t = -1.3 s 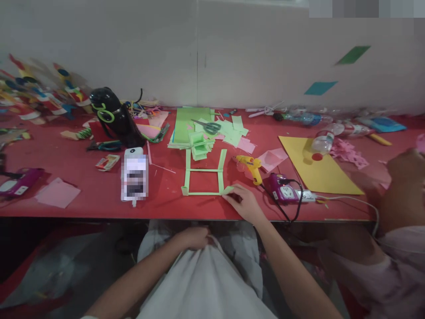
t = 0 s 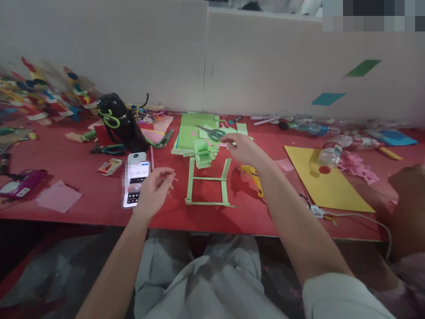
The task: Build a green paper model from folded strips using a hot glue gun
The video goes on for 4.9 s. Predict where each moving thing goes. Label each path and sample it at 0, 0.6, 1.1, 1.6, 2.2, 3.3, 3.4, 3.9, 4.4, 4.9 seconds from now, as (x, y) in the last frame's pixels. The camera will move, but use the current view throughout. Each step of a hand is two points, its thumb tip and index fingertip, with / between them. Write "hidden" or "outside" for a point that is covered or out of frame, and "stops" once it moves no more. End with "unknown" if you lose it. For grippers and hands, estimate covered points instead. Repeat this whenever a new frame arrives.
green paper paddle wheel on axle: (203, 152) (204, 147) (213, 176) (213, 174) (212, 177) (210, 180) (210, 179) (213, 176) stops
left hand: (172, 176)/(173, 174) (185, 152)/(186, 145) (192, 173)/(192, 169) (190, 171)/(190, 172) (191, 167)/(184, 182) (190, 168)/(185, 183) (190, 167)/(185, 183) (193, 177)/(191, 173) (192, 171)/(188, 184) (191, 171)/(190, 179)
right hand: (227, 144)/(219, 142) (218, 148)/(217, 145) (232, 177)/(232, 176) (232, 174)/(232, 173) (232, 170)/(236, 187) (232, 173)/(231, 180) (231, 173)/(229, 179) (229, 181)/(231, 177) (233, 172)/(233, 185) (230, 176)/(231, 174)

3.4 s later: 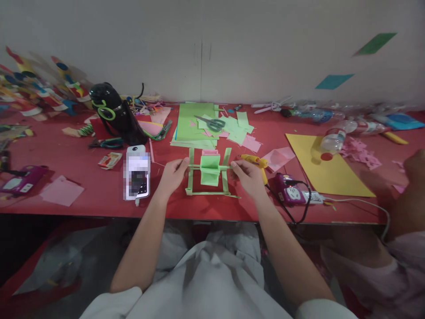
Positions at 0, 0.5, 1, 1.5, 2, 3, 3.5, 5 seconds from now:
green paper paddle wheel on axle: (210, 169) (213, 165) (212, 167) (212, 164) (211, 167) (212, 164) (217, 162) (212, 178)
left hand: (189, 158)/(185, 173) (193, 167)/(191, 164) (192, 162)/(188, 174) (191, 161)/(190, 170) (195, 168)/(192, 163) (194, 161)/(193, 162) (192, 201)/(180, 154) (196, 185)/(192, 161)
right hand: (231, 162)/(230, 169) (230, 170)/(232, 166) (233, 161)/(233, 174) (230, 165)/(231, 164) (229, 168)/(230, 164) (229, 165)/(230, 164) (233, 164)/(233, 164) (228, 175)/(227, 172)

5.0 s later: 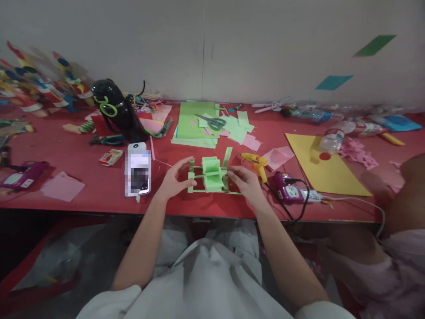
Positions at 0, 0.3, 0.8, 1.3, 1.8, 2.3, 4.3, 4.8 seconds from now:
yellow hot glue gun: (257, 163) (257, 163) (267, 156) (210, 159) (206, 158) (208, 158) hidden hidden
left hand: (197, 182)/(193, 158) (196, 186)/(191, 157) (196, 186)/(189, 153) (197, 186)/(188, 152) (197, 186)/(189, 152) (198, 187)/(190, 152) (200, 198)/(189, 165) (200, 198)/(189, 166)
right hand: (228, 172)/(227, 170) (258, 175)/(264, 172) (255, 161)/(257, 163) (217, 162)/(218, 165) (214, 162)/(216, 163) (212, 162)/(219, 163) unknown

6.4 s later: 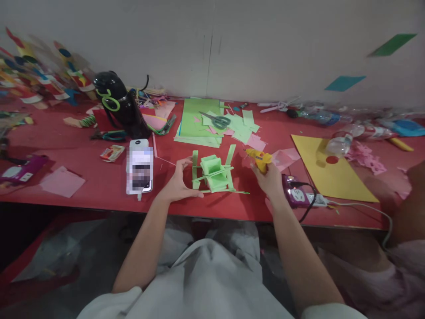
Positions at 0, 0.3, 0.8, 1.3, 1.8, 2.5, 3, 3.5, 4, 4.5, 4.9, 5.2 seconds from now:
green paper paddle wheel on axle: (214, 173) (214, 173) (214, 173) (218, 170) (220, 163) stops
left hand: (203, 196)/(192, 164) (203, 195)/(191, 164) (203, 195)/(191, 163) (202, 194)/(191, 162) (202, 191)/(193, 155) (202, 187)/(197, 162) (202, 186)/(198, 163) (203, 185)/(198, 166) (204, 185)/(198, 165) (200, 177)/(199, 164) (201, 175)/(199, 167) (200, 173)/(199, 167)
right hand: (252, 164)/(257, 165) (250, 167)/(262, 164) (242, 171)/(238, 162) (228, 169)/(227, 171) (232, 166)/(230, 166) stops

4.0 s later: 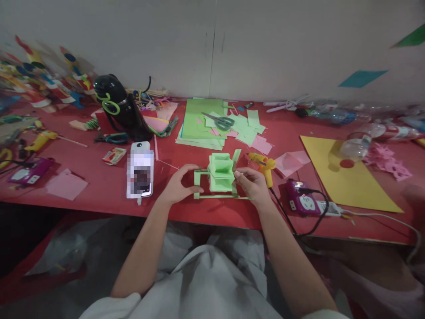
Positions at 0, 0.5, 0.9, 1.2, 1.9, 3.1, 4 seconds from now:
left hand: (205, 190)/(199, 169) (201, 182)/(199, 168) (201, 180)/(200, 171) (200, 178)/(200, 171) (199, 177)/(197, 174) stops
right hand: (236, 173)/(234, 173) (236, 173)/(234, 172) (236, 173)/(234, 172) (235, 173)/(234, 173) (235, 174)/(233, 174) (232, 179)/(231, 178) (232, 181)/(230, 179)

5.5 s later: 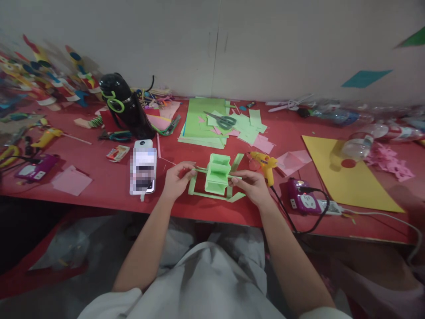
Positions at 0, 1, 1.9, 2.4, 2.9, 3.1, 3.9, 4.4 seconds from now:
green paper paddle wheel on axle: (217, 174) (220, 171) (214, 168) (212, 166) stops
left hand: (196, 170)/(194, 171) (231, 179)/(233, 178) (224, 176)/(224, 177) (221, 174)/(221, 176) (222, 173)/(228, 169) (222, 174)/(224, 175) (223, 173)/(225, 173) (219, 170)/(224, 170)
right hand: (232, 179)/(230, 176) (236, 183)/(238, 178) (228, 191)/(241, 148) (225, 187)/(225, 172) (226, 185)/(224, 174) (225, 185)/(225, 171) (227, 183)/(226, 171) (259, 169)/(269, 170)

